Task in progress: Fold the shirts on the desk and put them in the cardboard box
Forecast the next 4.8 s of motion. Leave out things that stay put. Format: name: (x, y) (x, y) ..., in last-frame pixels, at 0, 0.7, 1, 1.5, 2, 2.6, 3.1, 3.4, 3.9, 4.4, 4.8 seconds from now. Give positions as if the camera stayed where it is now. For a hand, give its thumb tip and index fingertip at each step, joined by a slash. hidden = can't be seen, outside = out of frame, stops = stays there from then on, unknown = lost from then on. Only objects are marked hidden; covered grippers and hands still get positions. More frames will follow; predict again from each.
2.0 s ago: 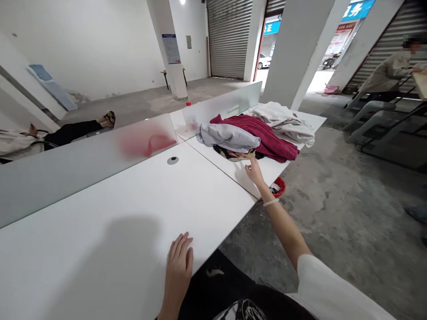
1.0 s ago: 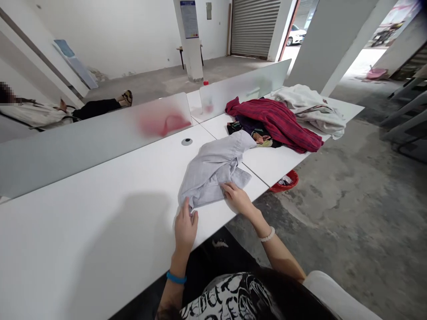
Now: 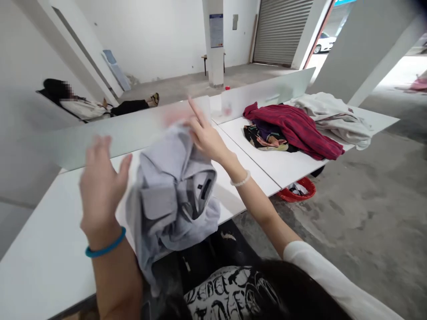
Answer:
light grey button-up shirt: (175, 197) (181, 215) (166, 219) (173, 218) (179, 219) (171, 230) (192, 243) (211, 231) (213, 231) (166, 172) (186, 212)
right hand: (192, 133)/(184, 131) (213, 208)/(205, 202) (220, 209)/(208, 204) (221, 205)/(214, 203) (245, 210)/(245, 214) (219, 203)/(220, 203) (252, 180)/(253, 181) (244, 189)/(245, 189) (247, 184)/(245, 180) (200, 51)/(206, 54) (199, 180)/(196, 170)

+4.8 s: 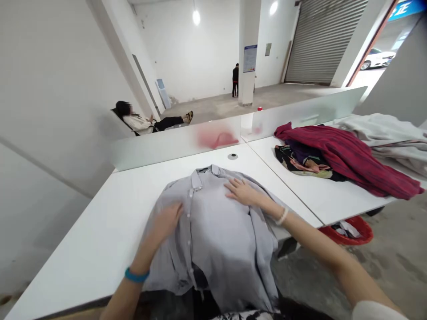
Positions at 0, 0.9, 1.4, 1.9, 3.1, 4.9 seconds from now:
light grey button-up shirt: (210, 227) (211, 223) (209, 217) (205, 216) (209, 211) (207, 210)
left hand: (181, 208)/(183, 205) (193, 190)/(190, 182) (192, 181)/(189, 175) (165, 240)/(161, 227) (170, 277)/(173, 258) (184, 265)/(182, 246)
right hand: (226, 195)/(224, 185) (211, 182)/(212, 173) (208, 174)/(209, 167) (209, 172)/(209, 167) (293, 250)/(300, 238) (255, 238)/(247, 223)

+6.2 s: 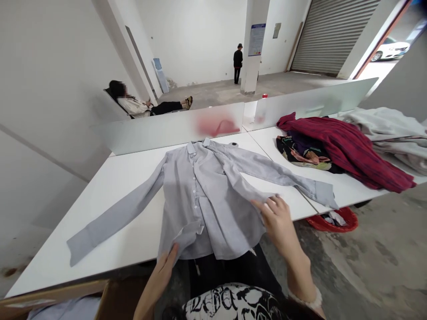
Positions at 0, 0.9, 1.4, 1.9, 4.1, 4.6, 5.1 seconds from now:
light grey button-up shirt: (208, 197) (210, 202) (211, 201) (207, 200) (208, 212) (211, 212) (210, 206)
left hand: (175, 246)/(183, 246) (202, 239)/(201, 229) (203, 236)/(206, 227) (157, 271)/(169, 261) unknown
right hand: (264, 211)/(249, 201) (269, 218)/(266, 210) (284, 221)/(282, 211) (214, 215)/(203, 210) (193, 155)/(195, 153) (197, 145)/(199, 143) (204, 150)/(205, 147)

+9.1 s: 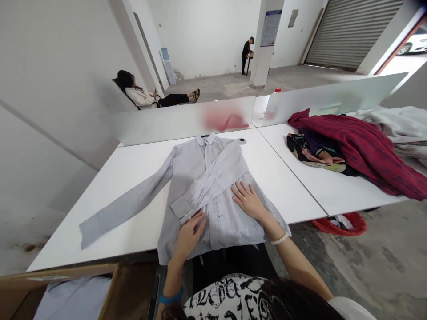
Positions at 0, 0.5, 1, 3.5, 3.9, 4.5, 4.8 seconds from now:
light grey button-up shirt: (212, 196) (212, 196) (212, 195) (214, 190) (215, 164) (212, 171) (214, 186)
left hand: (203, 222)/(205, 215) (92, 237)/(79, 245) (105, 200)/(97, 213) (149, 208)/(160, 207) (197, 157)/(194, 152) (207, 178)/(204, 170) (211, 197)/(207, 187)
right hand: (233, 199)/(231, 188) (242, 197)/(238, 187) (280, 226)/(280, 221) (284, 199)/(275, 200) (225, 150)/(227, 144) (217, 170)/(217, 162) (222, 186)/(221, 175)

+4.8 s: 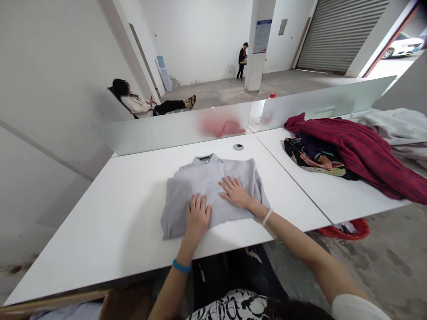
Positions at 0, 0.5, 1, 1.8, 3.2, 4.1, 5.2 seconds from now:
light grey button-up shirt: (212, 196) (227, 228) (226, 225) (225, 222) (212, 203) (207, 209) (211, 223)
left hand: (209, 208)/(205, 198) (188, 222)/(189, 216) (184, 199)/(180, 195) (224, 229)/(223, 213) (176, 217)/(189, 207) (176, 220)/(176, 215) (180, 246)/(180, 238)
right hand: (221, 195)/(220, 184) (267, 203)/(264, 193) (268, 190)/(271, 192) (305, 223)/(300, 232) (206, 231)/(196, 227) (241, 241)/(223, 235) (250, 252)/(227, 253)

